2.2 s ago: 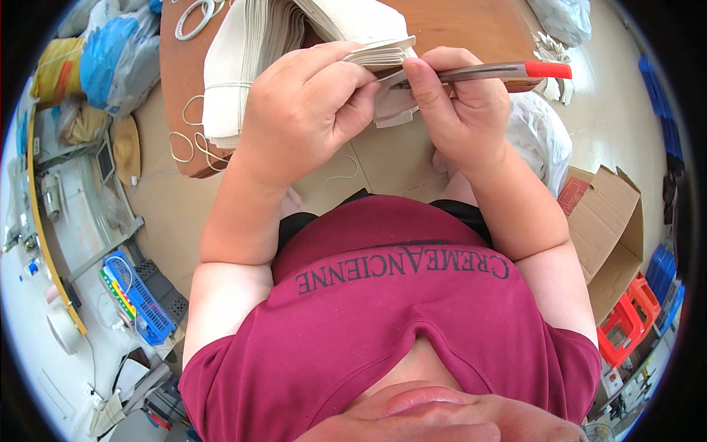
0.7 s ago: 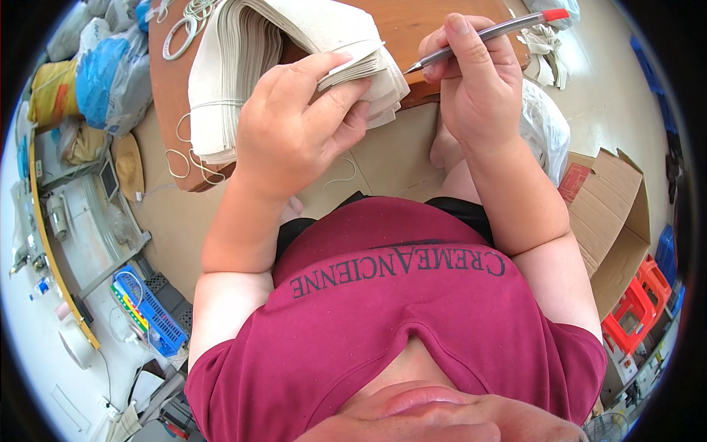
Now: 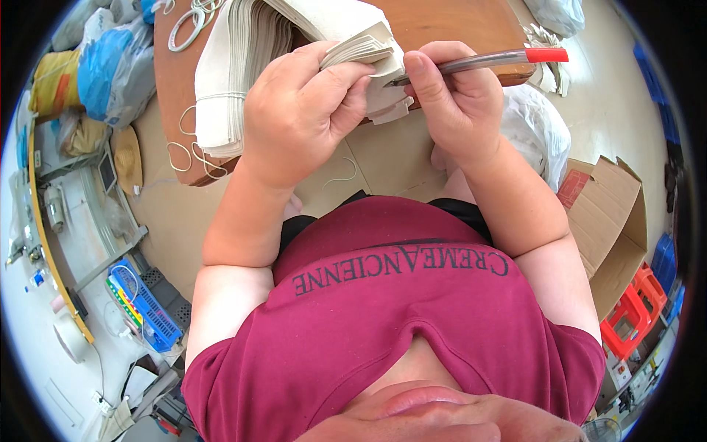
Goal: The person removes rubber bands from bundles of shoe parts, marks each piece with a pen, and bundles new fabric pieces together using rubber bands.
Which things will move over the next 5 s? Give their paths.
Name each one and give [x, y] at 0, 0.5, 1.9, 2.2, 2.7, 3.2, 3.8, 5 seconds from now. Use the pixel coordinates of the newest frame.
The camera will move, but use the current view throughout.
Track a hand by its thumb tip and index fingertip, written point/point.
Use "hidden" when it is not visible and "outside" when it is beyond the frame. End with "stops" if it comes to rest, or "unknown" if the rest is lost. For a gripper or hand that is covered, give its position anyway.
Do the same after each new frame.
pen with red cap: [481, 62] [476, 55] [477, 59] [475, 56] [495, 39] [490, 46] [477, 57] [489, 32]
left hand: [360, 81]/[363, 65] [360, 83]/[365, 66] [350, 86]/[368, 72] [349, 85]/[369, 72] [375, 110]/[368, 69] [352, 83]/[367, 70] [353, 83]/[364, 67] [368, 101]/[363, 71]
right hand: [402, 61]/[405, 64] [402, 59]/[408, 63] [398, 62]/[401, 64] [401, 58]/[404, 62] [471, 30]/[454, 31] [451, 43]/[437, 41] [398, 59]/[404, 60] [467, 19]/[459, 28]

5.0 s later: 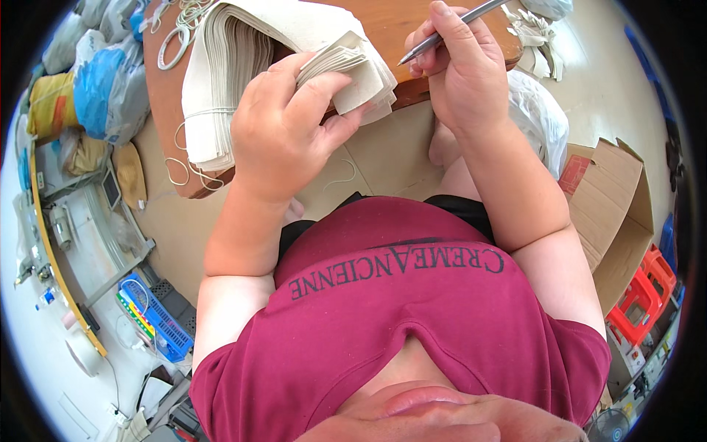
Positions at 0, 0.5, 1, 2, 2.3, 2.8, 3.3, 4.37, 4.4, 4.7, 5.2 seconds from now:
pen with red cap: [464, 20] [467, 21] [451, 25] [427, 33] [443, 22] [451, 24] [445, 30] [472, 15] [476, 11] [453, 27] [392, 18]
left hand: [349, 103]/[339, 75] [341, 100]/[351, 77] [336, 90]/[341, 73] [339, 84]/[340, 70] [337, 89]/[336, 73] [344, 94]/[341, 77] [336, 87]/[338, 72] [345, 109]/[336, 93] [347, 115]/[337, 98] [336, 164]/[324, 153] [163, 132]/[167, 127]
right hand: [440, 10]/[433, 20] [442, 10]/[433, 17] [431, 18]/[420, 24] [383, 49]/[385, 52] [421, 10]/[412, 24] [428, 10]/[419, 32] [414, 25]/[406, 40] outside/[451, 13] outside/[452, 9] outside [399, 13]/outside

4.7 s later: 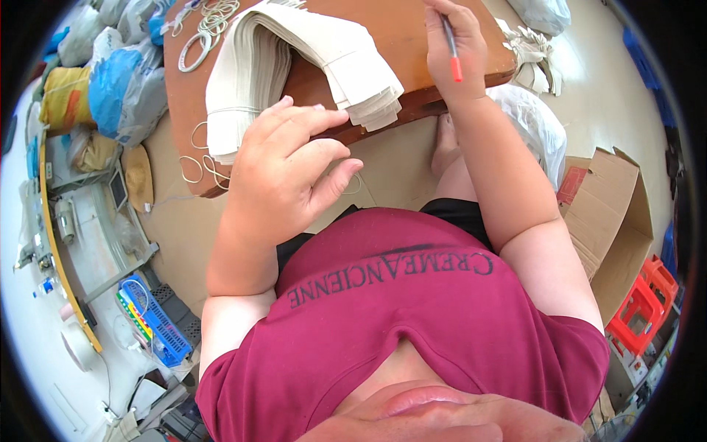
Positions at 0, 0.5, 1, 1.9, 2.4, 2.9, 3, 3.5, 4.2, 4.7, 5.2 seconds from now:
pen with red cap: [451, 44] [399, 38] [381, 16] stops
left hand: [347, 162]/[337, 152] [185, 128]/[188, 124] [228, 113]/[224, 112] [231, 103]/[222, 95] [151, 114]/[149, 104] [364, 97]/[351, 74] [361, 90]/[346, 73] [363, 89]/[347, 79] [316, 45]/[317, 55] [332, 68]/[334, 68] [349, 95]/[347, 78]
right hand: [432, 7]/outside [407, 32]/[388, 18] [405, 29]/[389, 9] [401, 19]/outside [393, 19]/outside stops

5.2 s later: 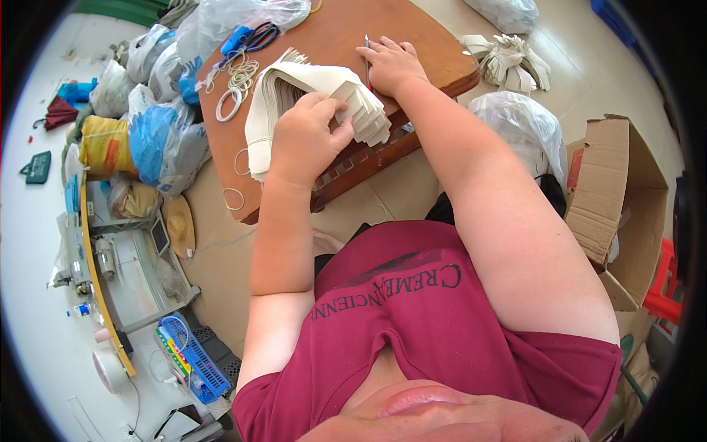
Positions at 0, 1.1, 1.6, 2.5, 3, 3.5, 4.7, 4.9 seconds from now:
cream rubber band: [242, 161] [242, 161] [242, 161] [242, 161] [242, 161] [254, 151] [238, 117] [238, 117]
cream rubber band: [233, 199] [233, 199] [233, 199] [243, 194] [250, 173] [258, 151] [237, 117] [237, 117]
cream rubber band: [267, 196] [267, 196] [267, 196] [237, 192] [245, 172] [255, 150] [237, 117] [237, 117]
left hand: [345, 118]/[342, 106] [339, 204]/[341, 204] [292, 200]/[267, 191] [241, 195]/[238, 195] [238, 164]/[233, 160] [248, 161]/[250, 155] [240, 146]/[235, 139] [239, 139]/[233, 135]
right hand: [376, 61]/[362, 46] [374, 60]/[360, 47] [384, 59]/[381, 51] [386, 58]/[382, 52] unknown

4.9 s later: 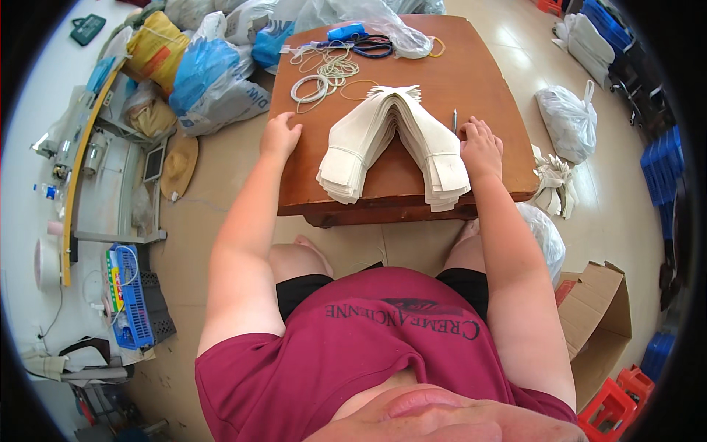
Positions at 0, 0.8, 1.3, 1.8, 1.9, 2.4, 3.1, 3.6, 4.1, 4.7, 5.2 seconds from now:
V-shaped bundle of cream fabric pieces: [393, 114] [393, 114] [393, 114] [393, 114] [393, 114] [393, 114] [393, 114] [393, 114] [392, 118] [358, 151] [356, 171]
cream rubber band: [309, 104] hidden hidden [294, 126] [288, 131] [293, 148] [316, 109] hidden hidden hidden hidden
left hand: [297, 125]/[293, 118] [296, 104]/[291, 108] [299, 50]/[296, 47] [285, 116]/[290, 106] [279, 114]/[287, 106] [278, 108]/[287, 102] [303, 86]/[306, 85] [312, 114]/[314, 115] [326, 124]/[349, 133] [313, 173]/[323, 168] [297, 193]/[315, 174]

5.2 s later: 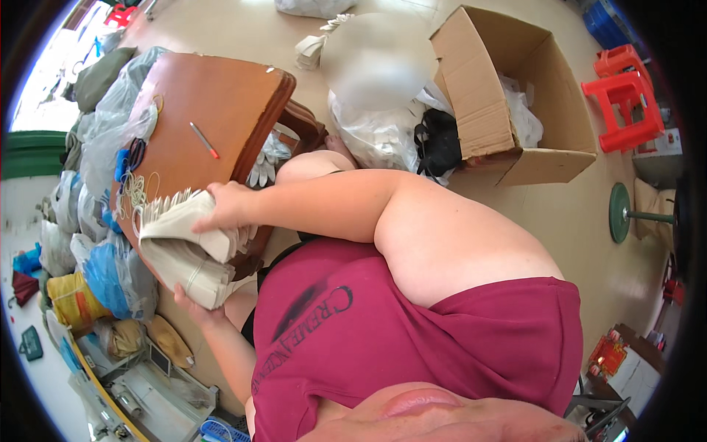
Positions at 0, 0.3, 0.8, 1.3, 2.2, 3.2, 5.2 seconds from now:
V-shaped bundle of cream fabric pieces: [186, 234] [150, 256] [298, 49] [346, 42] stops
black bag with strap: [437, 144] [437, 144] [437, 144] [437, 144] [431, 126] [443, 165] [471, 240]
left hand: [175, 285]/[180, 261] [155, 333]/[152, 291] [242, 80]/[251, 78] [263, 76]/[251, 68] [274, 128]/[259, 97] stops
right hand: [196, 233]/[212, 192] [200, 250]/[192, 187] [377, 54]/[357, 55] [397, 48]/[403, 52] [428, 152]/[448, 147] [463, 199]/[471, 207] [452, 193]/[454, 192]

